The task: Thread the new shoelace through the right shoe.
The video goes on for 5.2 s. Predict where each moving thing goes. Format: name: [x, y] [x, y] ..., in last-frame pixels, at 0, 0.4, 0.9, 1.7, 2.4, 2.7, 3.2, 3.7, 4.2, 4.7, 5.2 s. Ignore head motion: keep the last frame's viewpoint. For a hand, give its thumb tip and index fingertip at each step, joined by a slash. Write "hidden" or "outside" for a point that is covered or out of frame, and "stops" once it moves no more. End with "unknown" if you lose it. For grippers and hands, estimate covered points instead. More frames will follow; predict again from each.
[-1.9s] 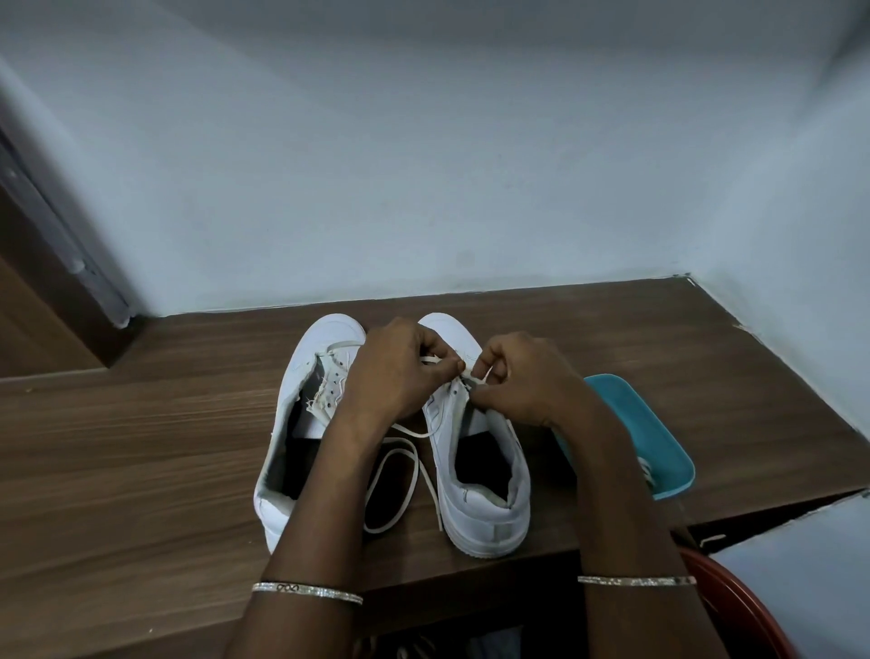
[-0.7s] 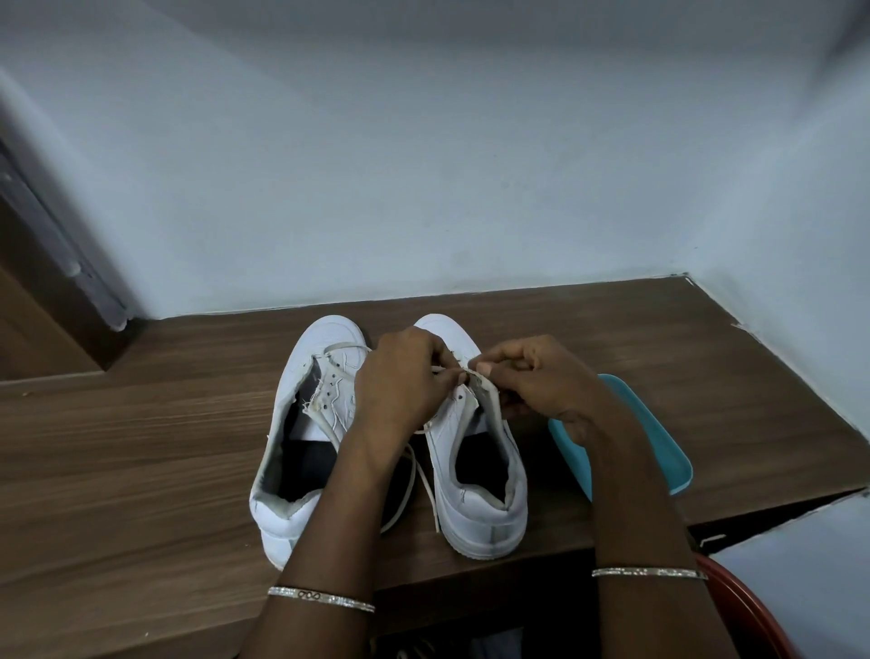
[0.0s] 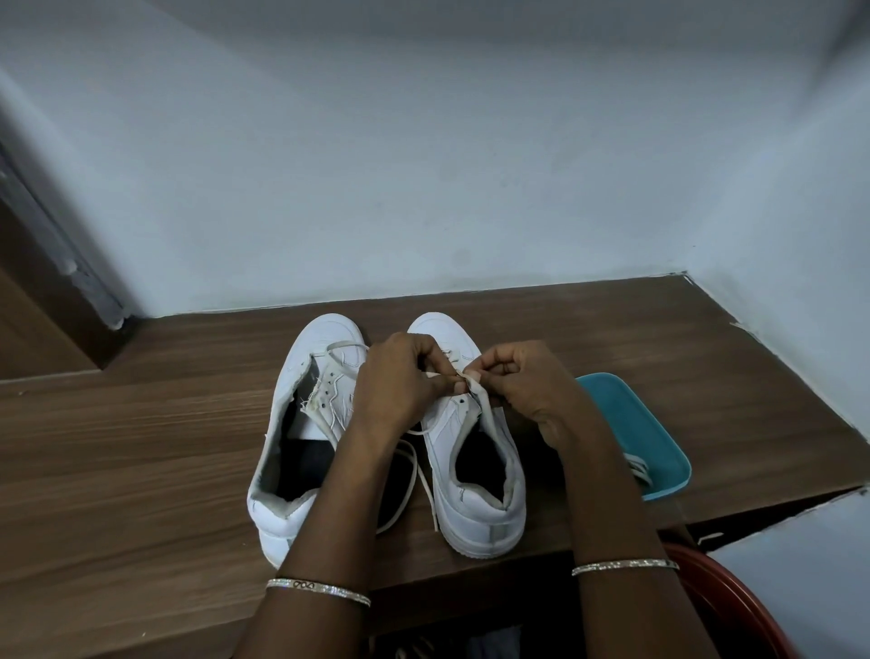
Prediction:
white shoelace: [415, 446] [421, 426] [430, 406] [451, 377] stops
left hand: [468, 387]/[450, 377] [469, 410]/[424, 324] [464, 415]/[419, 325] [465, 415]/[418, 327] [465, 414]/[418, 328] [452, 389]/[427, 347] [431, 373]/[441, 360] [439, 379]/[444, 365] [436, 363]/[436, 369] [436, 353]/[432, 377] [422, 370]/[437, 361]
right hand: [471, 376]/[468, 376] [532, 333]/[525, 332] [506, 343]/[503, 337] [586, 310]/[585, 321] [510, 350]/[502, 365] [558, 325]/[560, 344] [475, 373]/[479, 374] [485, 366]/[491, 380] [486, 365]/[490, 383] [491, 363]/[485, 383] [494, 365]/[487, 384]

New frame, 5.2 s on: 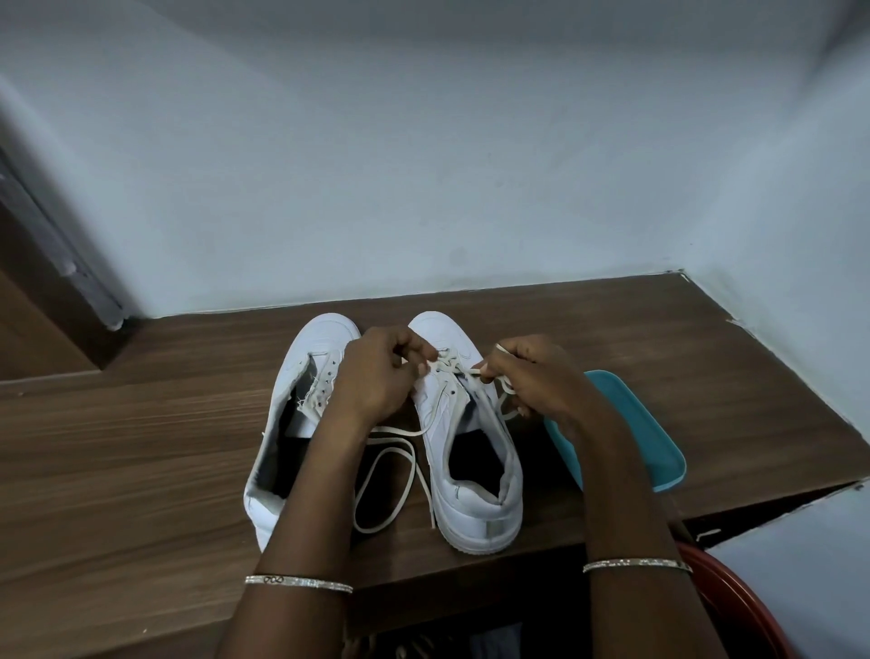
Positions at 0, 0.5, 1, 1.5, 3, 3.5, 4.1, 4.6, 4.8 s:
white sneaker: [468, 432] [468, 432] [469, 432] [468, 433] [454, 414] stops
white shoelace: [450, 371] [452, 371] [451, 371] [453, 371] [451, 365] [442, 368] [436, 368] [433, 369] [429, 371]
left hand: [420, 369]/[434, 359] [438, 360]/[449, 356] [433, 363]/[449, 357] [441, 356]/[440, 355] [416, 355]/[425, 366] [449, 395]/[433, 379] [424, 391]/[429, 379] [422, 368]/[428, 375] [397, 348]/[401, 366]
right hand: [490, 363]/[484, 382] [487, 365]/[483, 382] [477, 372]/[468, 367] [473, 373]/[470, 367] [497, 315]/[493, 314] [464, 363]/[461, 358] [452, 370]/[447, 368] [440, 377]/[444, 366] [442, 384]/[445, 366]

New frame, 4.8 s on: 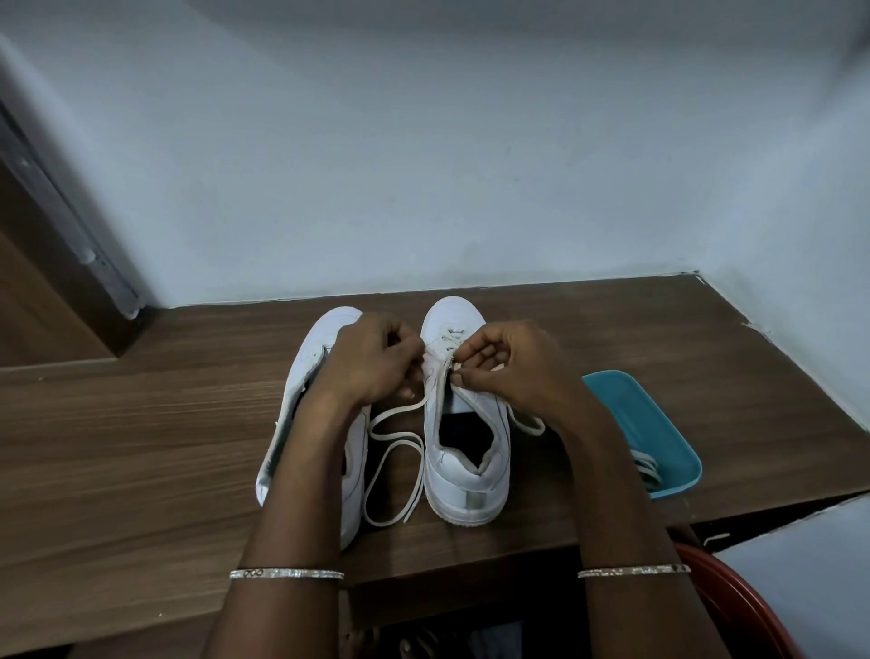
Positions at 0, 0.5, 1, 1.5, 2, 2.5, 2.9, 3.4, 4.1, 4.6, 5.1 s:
white shoelace: [443, 367] [425, 383] [426, 385] [426, 382] [420, 384] [412, 405] [412, 409] [412, 410] [411, 408] [406, 386] [437, 378]
left hand: [412, 342]/[416, 361] [385, 298]/[383, 316] [419, 315]/[424, 346] [407, 319]/[386, 327] [368, 276]/[383, 305] [435, 341]/[423, 340] [439, 363]/[440, 368] [435, 368]/[435, 374] [419, 353]/[417, 373] [415, 303]/[432, 293] [399, 323]/[394, 322]
right hand: [456, 380]/[459, 362] [447, 397]/[468, 335] [448, 395]/[466, 332] [448, 395]/[469, 334] [448, 397]/[468, 335] [449, 398]/[469, 344] [450, 398]/[470, 347] [461, 384]/[468, 347] [462, 382]/[466, 348] [453, 322]/[456, 330] [475, 289]/[464, 315]

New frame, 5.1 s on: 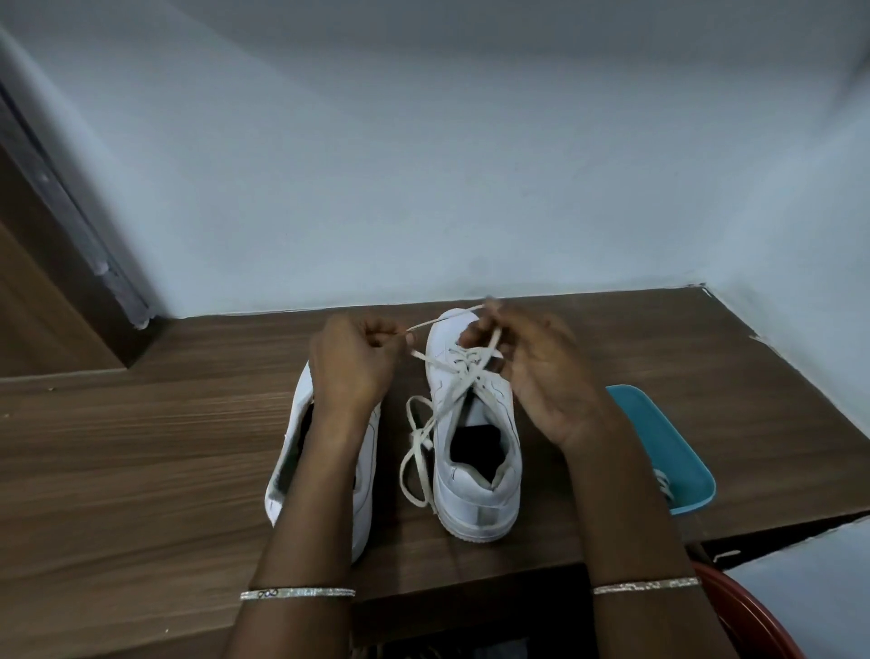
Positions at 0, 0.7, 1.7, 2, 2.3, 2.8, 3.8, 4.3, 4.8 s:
white shoelace: [447, 391] [453, 382] [439, 376] [439, 378] [457, 380] [443, 389] [463, 370] [471, 375] [471, 374]
left hand: [409, 336]/[403, 334] [462, 330]/[483, 287] [370, 311]/[378, 323] [392, 319]/[418, 305] [484, 318]/[499, 346] [460, 339]/[458, 340] [477, 349]/[468, 357] [474, 368]/[461, 375] [479, 370]/[468, 374]
right hand: [486, 303]/[475, 329] [494, 312]/[479, 328] [504, 326]/[503, 377] [497, 318]/[496, 377] [472, 318]/[475, 380] [492, 354]/[497, 360] [472, 388]/[478, 375] [495, 386]/[491, 371] [503, 366]/[491, 374]

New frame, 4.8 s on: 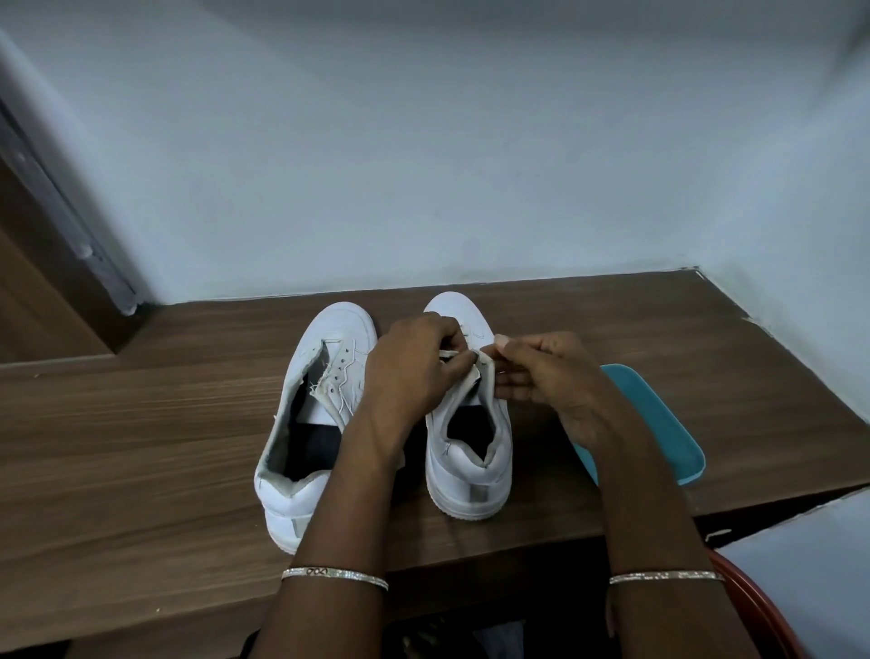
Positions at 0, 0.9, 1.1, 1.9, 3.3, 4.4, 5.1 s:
white shoelace: [462, 355] [460, 359] [454, 360] [460, 357] [461, 353] [482, 361] [481, 355]
left hand: [470, 351]/[459, 355] [481, 393]/[433, 316] [481, 392]/[433, 317] [484, 389]/[439, 339] [439, 364]/[428, 375] [477, 381]/[448, 367] [450, 371]/[444, 371]
right hand: [494, 346]/[482, 355] [560, 304]/[560, 307] [480, 360]/[479, 364] [532, 320]/[528, 317] [506, 350]/[508, 374] [513, 324]/[521, 285] [489, 339]/[489, 300]

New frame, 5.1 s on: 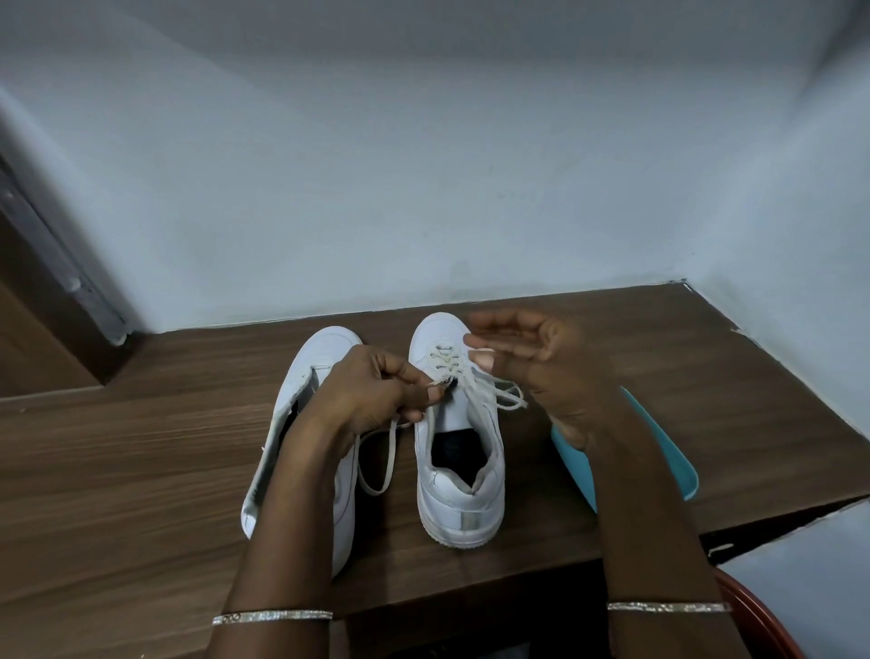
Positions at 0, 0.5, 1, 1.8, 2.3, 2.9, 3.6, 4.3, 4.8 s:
white shoelace: [469, 379] [463, 381] [445, 380] [446, 388] [409, 400] [401, 421] [405, 399] [404, 400] [403, 420]
left hand: [439, 396]/[433, 396] [426, 404]/[428, 398] [428, 400]/[428, 399] [417, 399]/[429, 399] [361, 338]/[368, 353] [421, 398]/[408, 397] [415, 354]/[397, 353] [352, 303]/[329, 340] [427, 394]/[421, 397]
right hand: [476, 363]/[476, 323] [472, 378]/[480, 362] [443, 382]/[448, 379] [437, 402]/[444, 393] [445, 410]/[450, 384] [447, 422]/[458, 349] [447, 417]/[460, 359] stops

